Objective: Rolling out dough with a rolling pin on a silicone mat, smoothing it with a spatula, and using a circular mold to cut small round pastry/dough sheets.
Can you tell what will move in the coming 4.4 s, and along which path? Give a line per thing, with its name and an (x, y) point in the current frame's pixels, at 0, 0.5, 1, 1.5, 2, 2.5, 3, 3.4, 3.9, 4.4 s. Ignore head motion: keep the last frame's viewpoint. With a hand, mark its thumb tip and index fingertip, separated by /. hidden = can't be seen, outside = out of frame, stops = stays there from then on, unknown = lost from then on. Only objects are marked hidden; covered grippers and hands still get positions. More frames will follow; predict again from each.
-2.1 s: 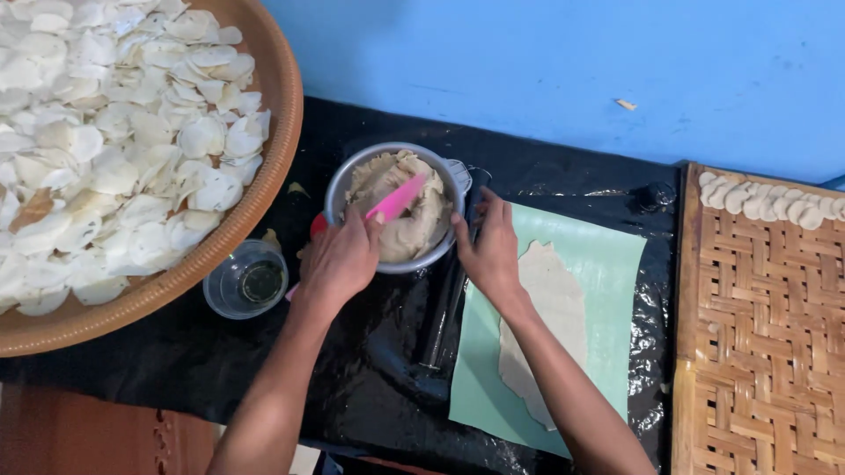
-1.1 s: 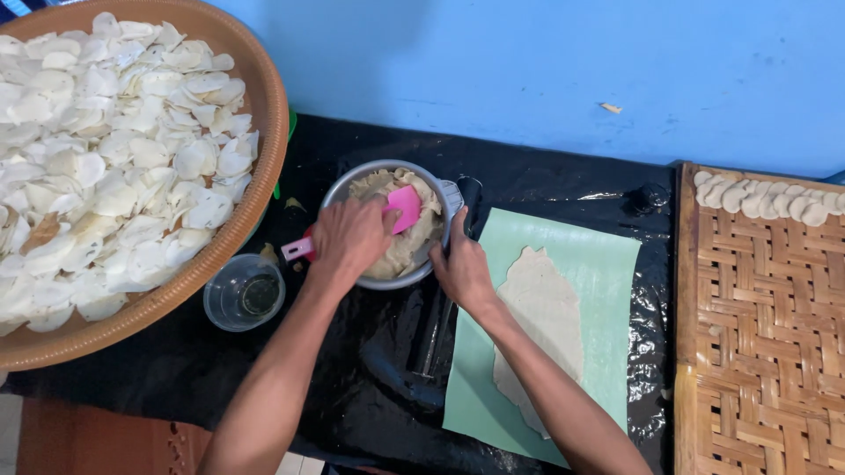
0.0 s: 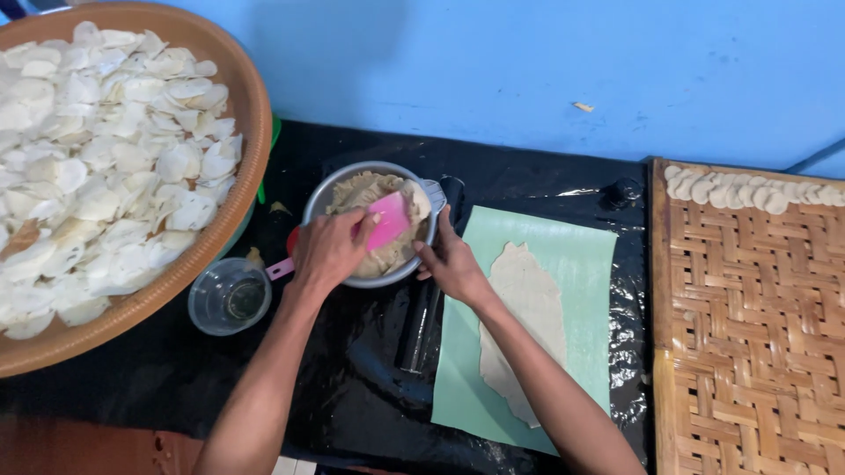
pink spatula: (350, 236) (334, 217) (392, 262) (500, 325) (495, 346) (503, 339) (494, 360) (493, 353) (507, 357) (373, 236)
small lump of dough: (416, 202) (391, 169) (455, 215) (580, 313) (575, 354) (582, 357) (576, 346) (575, 349) (572, 355) (557, 347)
left hand: (377, 218)/(369, 224) (351, 198)/(337, 210) (399, 259)/(395, 250) (506, 336)/(520, 313) (481, 367)/(529, 346) (489, 357)/(538, 337) (478, 378)/(522, 354) (482, 375)/(527, 357) (505, 370)/(535, 344) (376, 255)/(378, 222)
right hand: (418, 244)/(449, 205) (420, 251)/(445, 215) outside/(588, 400) (568, 430)/(596, 377) (560, 428)/(594, 368) (559, 427)/(593, 367) (559, 426)/(594, 368) (556, 432)/(592, 373) stops

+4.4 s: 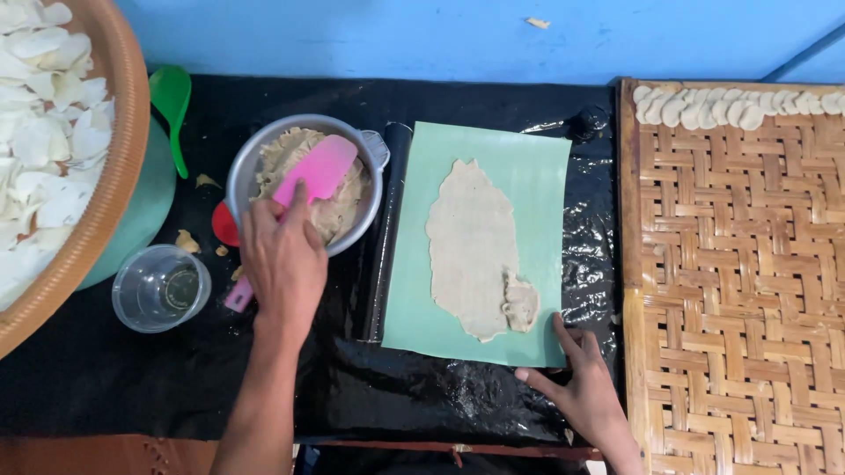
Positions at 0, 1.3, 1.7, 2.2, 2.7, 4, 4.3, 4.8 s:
black rolling pin: (384, 232) (489, 296) (480, 300) (480, 281) (487, 267) (480, 297) (480, 323) (482, 314)
flat dough sheet: (473, 248) (473, 248) (473, 248) (461, 245) (473, 245) (458, 232) (457, 239) (458, 240)
small lump of dough: (520, 302) (520, 302) (520, 302) (506, 297) (512, 293) (506, 259) (507, 269) (509, 269)
left hand: (304, 225)/(300, 188) (430, 328)/(440, 288) (469, 322)/(454, 267) (476, 263)/(450, 216) (485, 220)/(467, 187) (489, 305)/(473, 252) (458, 335)/(477, 302) (483, 322)/(477, 285)
right hand: (521, 376)/(556, 312) (582, 293)/(600, 269) (539, 290)/(547, 251) (533, 239)/(541, 202) (550, 201)/(565, 172) (543, 272)/(559, 234) (529, 338)/(554, 286) (531, 324)/(552, 272)

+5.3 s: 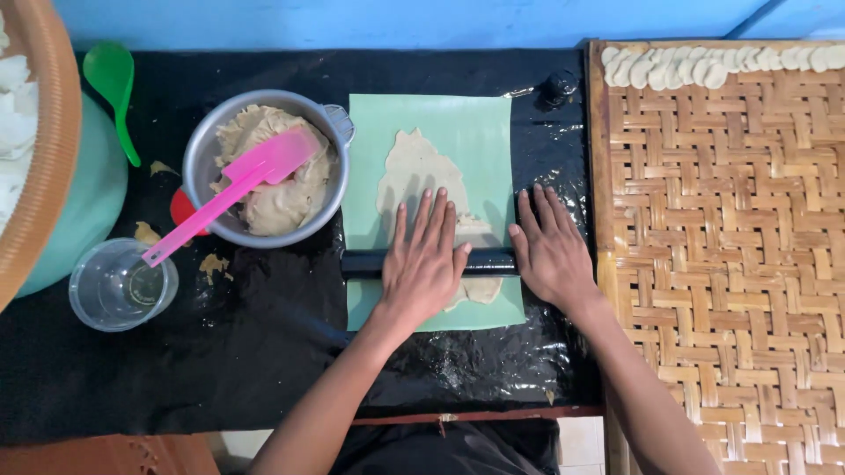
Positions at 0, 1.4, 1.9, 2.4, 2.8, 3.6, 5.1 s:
black rolling pin: (459, 263) (465, 266) (462, 271) (462, 305) (459, 285) (462, 302) (460, 243)
left hand: (467, 246)/(448, 203) (454, 288)/(455, 245) (459, 294)/(452, 255) (461, 322)/(453, 277) (468, 288)/(447, 233) (448, 318)/(451, 281) (466, 210)/(436, 161)
right hand: (514, 227)/(526, 191) (525, 237)/(535, 204) (525, 258)/(537, 231) (517, 301)/(532, 256) (517, 269)/(531, 226) (513, 319)/(526, 271) (510, 188)/(524, 151)

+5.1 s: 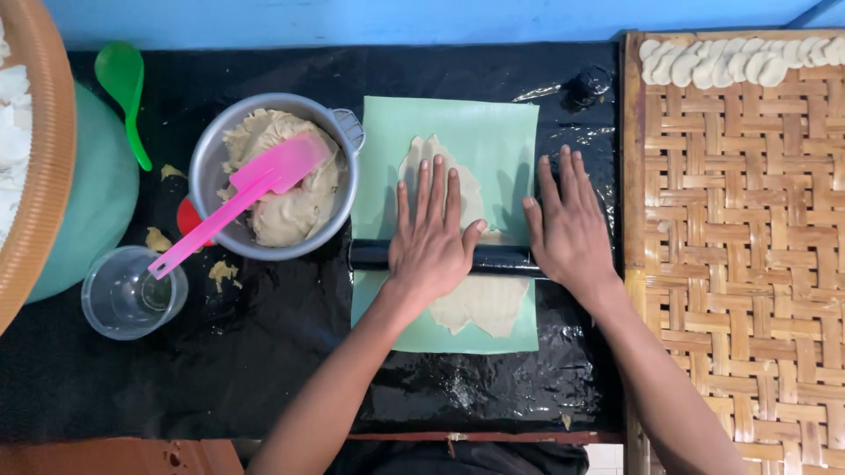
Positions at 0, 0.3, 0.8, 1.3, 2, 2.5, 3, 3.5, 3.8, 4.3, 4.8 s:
black rolling pin: (473, 259) (468, 292) (479, 279) (475, 245) (471, 270) (472, 327) (478, 273) (471, 328) (471, 319) (473, 269) (466, 299)
left hand: (480, 224)/(450, 173) (480, 307)/(457, 249) (475, 272)/(451, 224) (483, 198)/(447, 140) (457, 296)/(454, 254) (459, 350)/(455, 310) (481, 245)/(470, 192) (458, 344)/(455, 304) (456, 341)/(456, 302) (480, 252)/(449, 202) (465, 321)/(451, 267)
right hand: (527, 203)/(544, 162) (522, 272)/(544, 232) (521, 266)/(542, 226) (525, 191)/(547, 155) (545, 327)/(560, 316) (543, 333)/(557, 307) (536, 240)/(552, 202) (515, 349)/(542, 302) (514, 343)/(543, 298) (516, 247)/(538, 205) (512, 329)/(534, 279)

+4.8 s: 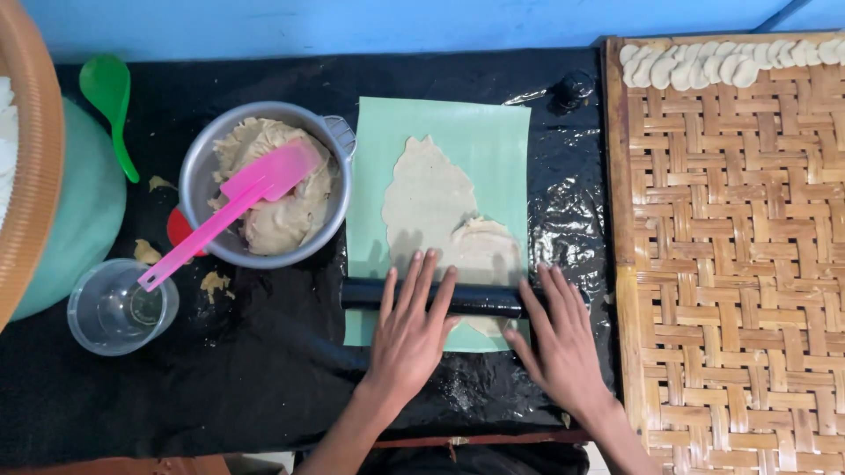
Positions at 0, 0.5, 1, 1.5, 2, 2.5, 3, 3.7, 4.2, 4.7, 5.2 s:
black rolling pin: (463, 298) (463, 305) (478, 278) (478, 243) (476, 268) (473, 295) (476, 263) (472, 251) (469, 274) (469, 253) (475, 205)
green silicone mat: (440, 224) (444, 232) (453, 246) stops
flat dough sheet: (441, 237) (443, 251) (458, 264) (463, 267) (459, 257) (457, 259) (463, 254) (462, 268) (459, 257) (460, 269) (466, 265)
left hand: (463, 320)/(447, 266) (448, 326)/(449, 284) (462, 302)/(462, 266) (474, 213)/(456, 165) (469, 286)/(449, 233) (468, 309)/(459, 264) (480, 246)/(459, 193) (478, 218)/(457, 167) (476, 294)/(456, 229) (466, 245)/(443, 197) (481, 140)/(447, 85)
right hand: (510, 327)/(529, 276) (532, 381)/(516, 359) (537, 296)/(548, 258) (529, 211)/(540, 175) (531, 283)/(552, 240) (538, 308)/(549, 272) (536, 246)/(550, 206) (526, 211)/(542, 170) (519, 270)/(544, 223) (516, 244)/(534, 202) (520, 142)/(526, 104)

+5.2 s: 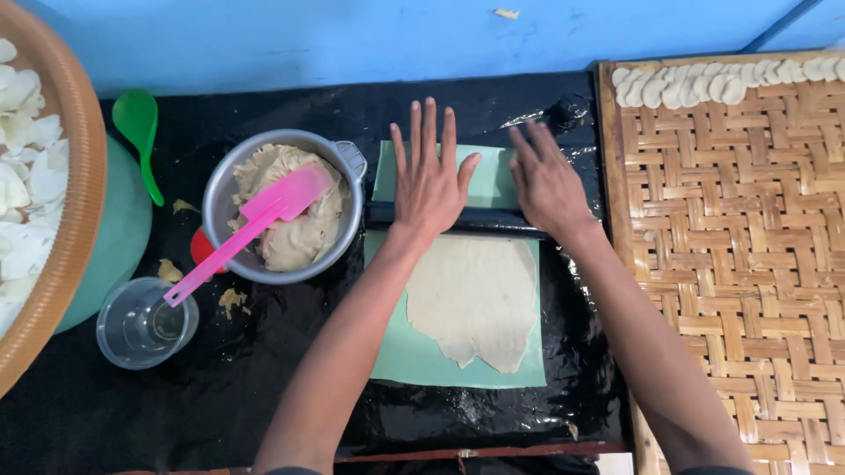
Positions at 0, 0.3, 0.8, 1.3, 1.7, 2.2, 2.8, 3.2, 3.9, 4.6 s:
black rolling pin: (475, 220) (470, 234) (474, 250) (478, 260) (476, 267) (481, 243) (478, 216) (486, 233) (484, 278) (483, 264)
green silicone mat: (456, 261) (453, 270) (456, 280) (456, 280) (456, 280) (456, 280) (458, 278) (460, 306) (470, 307) (470, 307)
flat dough sheet: (469, 277) (467, 288) (469, 298) (472, 290) (471, 291) (472, 299) (475, 292) (476, 320) (482, 316) (484, 316)
left hand: (479, 160)/(446, 112) (474, 252)/(464, 217) (469, 270)/(464, 224) (483, 259)/(466, 207) (477, 279)/(459, 229) (491, 210)/(469, 159) (486, 209)/(476, 174) (467, 252)/(463, 217) (465, 295)/(455, 254) (469, 284)/(451, 237)
right hand: (515, 162)/(519, 128) (505, 174)/(504, 154) (539, 248)/(546, 222) (529, 257)/(544, 218) (524, 273)/(544, 231) (531, 211)/(545, 173) (524, 153)/(530, 146) (536, 193)/(510, 177) (522, 292)/(529, 250) (520, 275)/(542, 229)

